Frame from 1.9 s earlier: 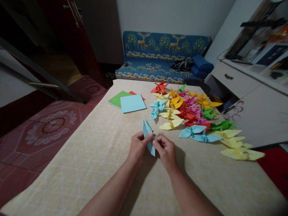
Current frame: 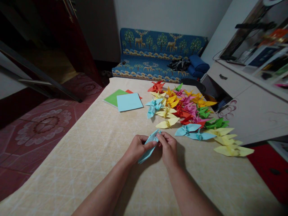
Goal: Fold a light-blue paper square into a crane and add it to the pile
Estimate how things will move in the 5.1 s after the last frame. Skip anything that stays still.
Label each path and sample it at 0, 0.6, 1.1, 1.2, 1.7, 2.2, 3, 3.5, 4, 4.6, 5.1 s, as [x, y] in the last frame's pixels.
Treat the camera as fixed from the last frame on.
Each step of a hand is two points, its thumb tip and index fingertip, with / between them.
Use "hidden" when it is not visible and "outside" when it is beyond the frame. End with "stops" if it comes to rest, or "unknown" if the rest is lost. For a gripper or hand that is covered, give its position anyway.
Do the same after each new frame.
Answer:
partly folded light-blue paper crane: [149, 147] [152, 147] [152, 150] [153, 151] [141, 131] [159, 138] [158, 146] [155, 144] [154, 142] [165, 137] [153, 141]
left hand: [159, 143]/[153, 150] [159, 143]/[151, 151] [159, 148]/[151, 155] [158, 148]/[151, 156] [145, 129]/[141, 131] [157, 141]/[154, 142] [162, 147]/[161, 158] [159, 144]/[158, 155] [160, 143]/[158, 152] [158, 142]/[155, 150] [152, 135]/[152, 142]
right hand: [157, 134]/[159, 141] [156, 135]/[158, 142] [161, 132]/[164, 142] [166, 130]/[165, 137] [143, 141]/[146, 139] [169, 129]/[169, 131] [160, 132]/[160, 138] [160, 133]/[162, 142] [157, 134]/[158, 140] [173, 129]/[176, 140] [154, 135]/[155, 141]

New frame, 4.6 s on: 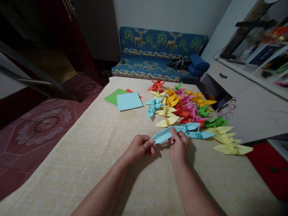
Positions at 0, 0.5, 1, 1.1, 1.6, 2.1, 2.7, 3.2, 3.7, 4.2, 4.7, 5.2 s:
partly folded light-blue paper crane: [164, 135] [153, 140] [172, 127] [167, 125] [143, 133] [142, 134] [145, 136] [150, 137] [151, 136] [152, 136] [152, 138] [152, 139]
left hand: [158, 141]/[155, 148] [151, 134]/[152, 140] [152, 134]/[149, 145] [150, 131]/[152, 138] [144, 128]/[148, 131] [143, 129]/[145, 130] [145, 131]/[148, 132] [153, 142]/[156, 133] [154, 137]/[155, 133] [155, 137]/[157, 138] [155, 136]/[156, 139] [156, 138]/[156, 142]
right hand: [172, 128]/[176, 138] [154, 133]/[155, 139] [179, 127]/[177, 132] [171, 130]/[168, 128] [155, 137]/[150, 130] [151, 143]/[145, 133] [150, 139]/[145, 137] [153, 135]/[152, 139] [154, 134]/[153, 137] [154, 134]/[159, 132] [156, 133]/[157, 135] [155, 133]/[154, 134]

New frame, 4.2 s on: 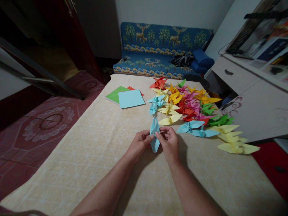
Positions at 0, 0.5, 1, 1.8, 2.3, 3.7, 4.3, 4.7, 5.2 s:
partly folded light-blue paper crane: [155, 134] [154, 136] [154, 137] [154, 138] [153, 133] [154, 139] [156, 135] [161, 131] [149, 129]
left hand: [158, 135]/[160, 136] [157, 134]/[159, 137] [158, 136]/[159, 140] [160, 136]/[159, 144] [156, 135]/[152, 136] [155, 134]/[152, 138] [157, 137]/[151, 132] [150, 128]/[156, 139] [150, 130]/[148, 127]
right hand: [156, 132]/[161, 130] [159, 131]/[160, 133] [157, 131]/[157, 132] [155, 132]/[157, 132] [157, 133]/[157, 134] [155, 134]/[157, 139] [159, 131]/[159, 134] [163, 132]/[162, 131] [156, 134]/[150, 134]

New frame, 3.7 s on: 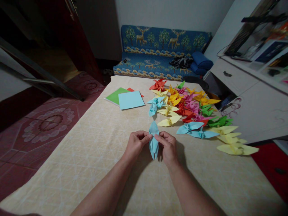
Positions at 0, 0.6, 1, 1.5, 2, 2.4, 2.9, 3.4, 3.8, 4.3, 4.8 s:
partly folded light-blue paper crane: [154, 140] [155, 136] [160, 132] [149, 130] [153, 129] [154, 130] stops
left hand: [155, 135]/[152, 140] [156, 138]/[151, 133] [150, 129]/[156, 140] [150, 131]/[148, 128] [154, 136]/[155, 134] [154, 134]/[154, 137] [153, 134]/[153, 137] [154, 135]/[152, 137] [155, 136]/[151, 138] [154, 137]/[150, 139] [154, 137]/[149, 139]
right hand: [154, 135]/[157, 140] [158, 132]/[158, 136] [162, 133]/[161, 132] [155, 136]/[150, 135] [156, 133]/[156, 135] [157, 132]/[156, 135] [156, 132]/[156, 137] [156, 134]/[156, 136] [156, 135]/[157, 137] [156, 135]/[158, 139] [156, 135]/[158, 140]

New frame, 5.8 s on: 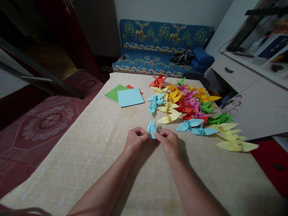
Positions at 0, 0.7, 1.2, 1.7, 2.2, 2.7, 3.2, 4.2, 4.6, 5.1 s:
partly folded light-blue paper crane: [152, 130] [153, 131] [154, 131] [155, 132] [152, 130] [151, 133] [153, 135] [154, 124] [155, 123] [151, 124]
left hand: [153, 134]/[146, 136] [154, 135]/[153, 135] [155, 136]/[154, 135] [156, 134]/[155, 133] [151, 130]/[150, 129] [152, 131]/[153, 133] [153, 133]/[151, 133] [152, 129]/[149, 132] [152, 129]/[150, 133] [153, 130]/[150, 129]
right hand: [154, 133]/[159, 138] [157, 134]/[161, 133] [154, 131]/[156, 135] [157, 128]/[156, 134] [158, 128]/[159, 124] [155, 132]/[154, 131] [155, 131]/[153, 133] [154, 130]/[155, 134] [155, 130]/[158, 136] [153, 132]/[155, 136]

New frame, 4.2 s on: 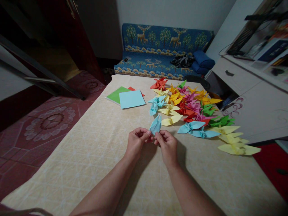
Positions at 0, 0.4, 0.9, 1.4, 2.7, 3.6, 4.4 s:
right hand: [155, 132]/[156, 136] [157, 132]/[160, 138] [154, 134]/[156, 138] [154, 133]/[155, 136] [154, 133]/[156, 134] [157, 133]/[160, 132] [157, 133]/[160, 133]

